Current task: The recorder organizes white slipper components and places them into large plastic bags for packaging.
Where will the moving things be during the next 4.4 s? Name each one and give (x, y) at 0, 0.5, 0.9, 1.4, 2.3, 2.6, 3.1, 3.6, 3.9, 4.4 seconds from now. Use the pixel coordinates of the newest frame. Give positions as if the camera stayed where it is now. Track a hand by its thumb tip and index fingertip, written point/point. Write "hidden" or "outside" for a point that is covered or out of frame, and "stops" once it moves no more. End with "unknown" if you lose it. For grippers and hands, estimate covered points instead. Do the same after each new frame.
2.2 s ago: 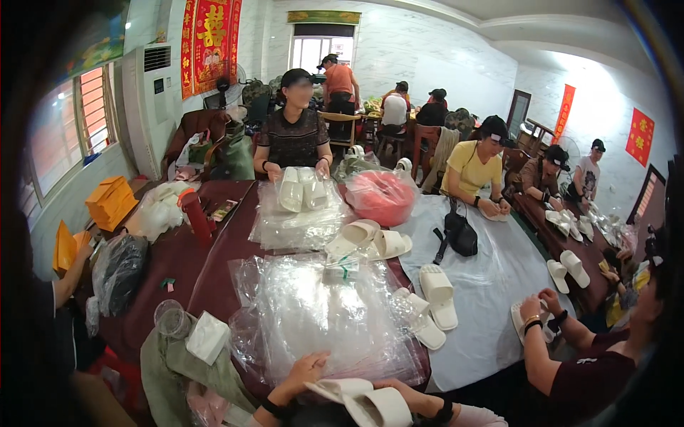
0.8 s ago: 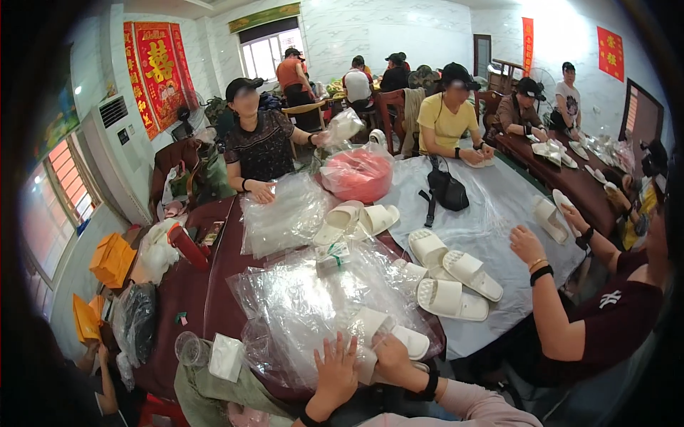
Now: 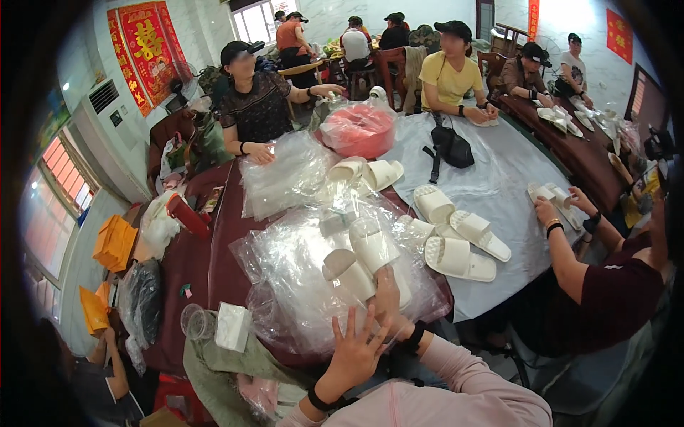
pair of white slippers: (363, 267) (372, 274) (365, 275) (348, 274) (354, 282) (355, 279) (353, 279) (353, 283) (351, 282) (359, 284)
clear plastic bag: (347, 272) (365, 275) (362, 274) (350, 283) (361, 291) (360, 290) (358, 291) (358, 292) (356, 291) (362, 291)
left hand: (382, 346)/(390, 321) (371, 339)/(338, 304) (362, 320)/(360, 303) (340, 309)/(346, 303) (361, 323)/(373, 325) (368, 331)/(375, 319) (353, 315)/(370, 317) (367, 319)/(379, 319) (359, 318)/(372, 319) (375, 322)/(390, 324)
right hand: (366, 289)/(374, 274) (374, 285)/(388, 271) (371, 282)/(380, 274) (364, 306)/(366, 281) (392, 309)/(384, 293) (385, 327)/(373, 314) (409, 366)/(388, 352) (399, 302)/(384, 313) (375, 322)/(369, 328) (371, 344)/(372, 337)

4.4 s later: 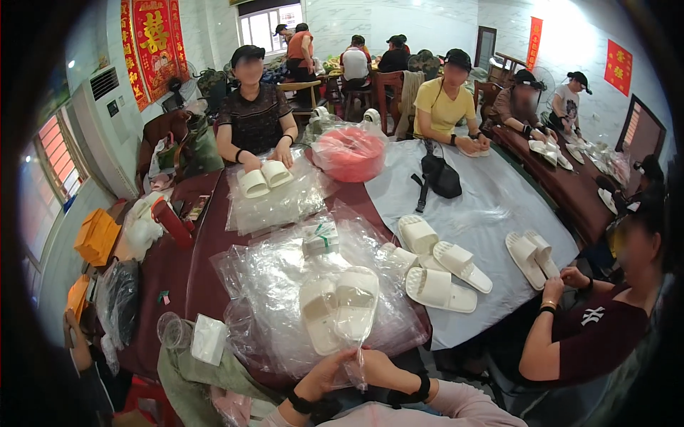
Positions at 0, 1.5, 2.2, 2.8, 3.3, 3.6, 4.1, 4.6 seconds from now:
pair of white slippers: (339, 309) (293, 323) (313, 327) (304, 321) (316, 323) (322, 325) (263, 333) (158, 373)
clear plastic bag: (341, 316) (299, 329) (316, 330) (307, 324) (318, 327) (324, 329) (260, 336) (157, 376)
left hand: (353, 347)/(368, 350) (316, 351)/(334, 340) (352, 345)/(359, 348) (354, 345)/(358, 338) (342, 343)/(368, 349) (351, 360)/(370, 357) (332, 364)/(339, 371) (185, 363)/(201, 373)
right hand: (348, 368)/(349, 362) (339, 367)/(325, 374) (353, 365)/(346, 354) (357, 349)/(359, 360) (355, 346)/(367, 369) (365, 353)/(362, 378) (333, 373)/(319, 366) (332, 335)/(327, 314)

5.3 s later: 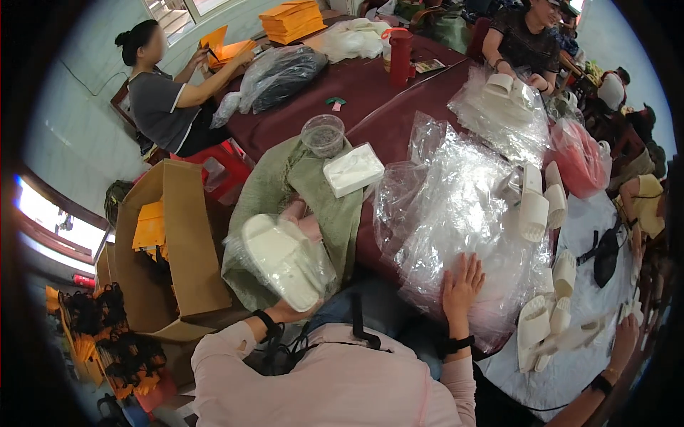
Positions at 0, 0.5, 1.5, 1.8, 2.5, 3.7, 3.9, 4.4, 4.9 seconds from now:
pair of white slippers: (282, 259) (298, 230) hidden hidden hidden hidden hidden hidden hidden
clear plastic bag: (278, 262) (297, 234) hidden hidden hidden hidden hidden hidden hidden
pair of white slippers: (541, 201) (541, 201) (541, 201) (541, 201) (541, 194) (621, 190) (587, 217) (491, 278) (484, 282)
left hand: (316, 307)/(319, 294) (291, 233)/(296, 227) (380, 274)/(377, 275) (451, 282)/(470, 268) (448, 303)/(470, 295) (445, 302)/(465, 293) (445, 302)/(467, 293) (443, 311)/(461, 293) (440, 317)/(460, 296)
right hand: (450, 273)/(465, 254) (448, 273)/(464, 255) (438, 268)/(455, 252) (471, 265)/(479, 251) (504, 218)/(533, 202) (611, 269)/(606, 261) (595, 284)/(588, 273) (528, 296)/(520, 290) (513, 310)/(508, 300)

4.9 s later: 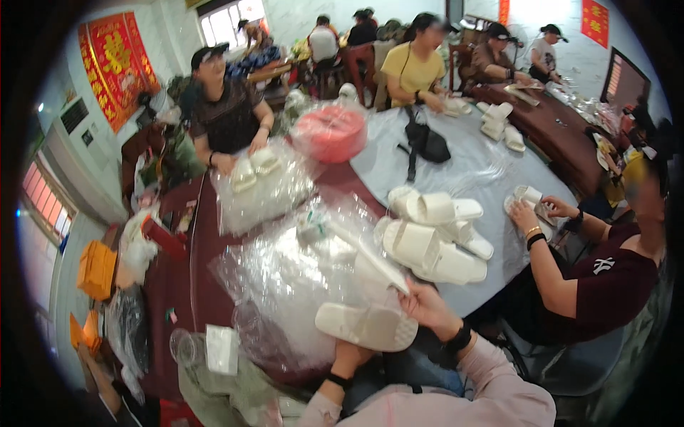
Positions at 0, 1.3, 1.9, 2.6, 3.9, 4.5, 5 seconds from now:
pair of white slippers: (366, 299) (347, 276) (348, 276) (351, 277) (335, 285) (351, 325) (352, 334)
left hand: (384, 341)/(374, 317) (381, 329)/(377, 309) (378, 330)/(374, 308) (377, 330)/(373, 310) (375, 330)/(369, 311) (347, 331)/(359, 321) (345, 334)/(355, 318)
right hand: (409, 277)/(397, 279) (385, 252)/(367, 256) (350, 270)/(357, 257) (339, 275)/(344, 257) (340, 302)/(355, 282) (348, 336)/(360, 324) (365, 320)/(355, 322)

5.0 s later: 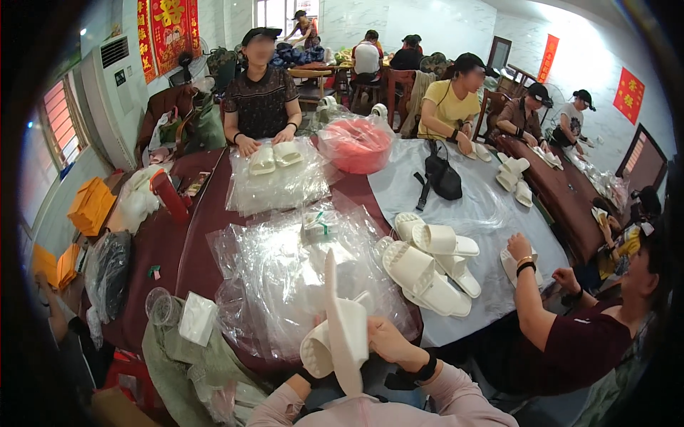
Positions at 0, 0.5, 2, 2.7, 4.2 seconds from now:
pair of white slippers: (340, 333) (350, 319) (347, 280) (382, 329) (346, 308)
clear plastic bag: (299, 294) (299, 294) (299, 294) (303, 292) (324, 292)
left hand: (329, 334)/(341, 322) (336, 349)/(336, 335) (340, 344)/(337, 331) (328, 337)/(336, 320) (319, 325)/(322, 303)
right hand: (354, 324)/(343, 324) (357, 316)/(353, 323) (342, 259)/(337, 255) (389, 332)/(380, 336) (322, 320)/(322, 311)

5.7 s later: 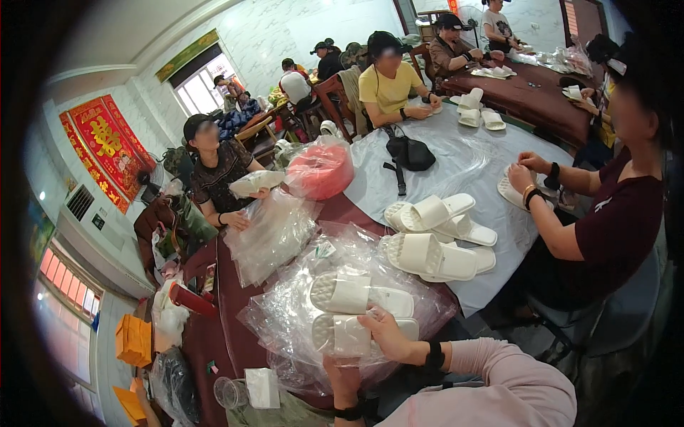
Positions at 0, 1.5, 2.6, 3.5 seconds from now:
pair of white slippers: (361, 315) (370, 324) (376, 309) (350, 313)
clear plastic bag: (347, 315) (354, 325) (365, 284) (349, 309)
left hand: (323, 353)/(335, 334) (347, 343)/(360, 330) (374, 336)/(376, 330) (378, 343)/(381, 333)
right hand: (359, 318)/(354, 311) (393, 368)/(372, 351) (389, 353)/(377, 330) (390, 325)/(381, 312)

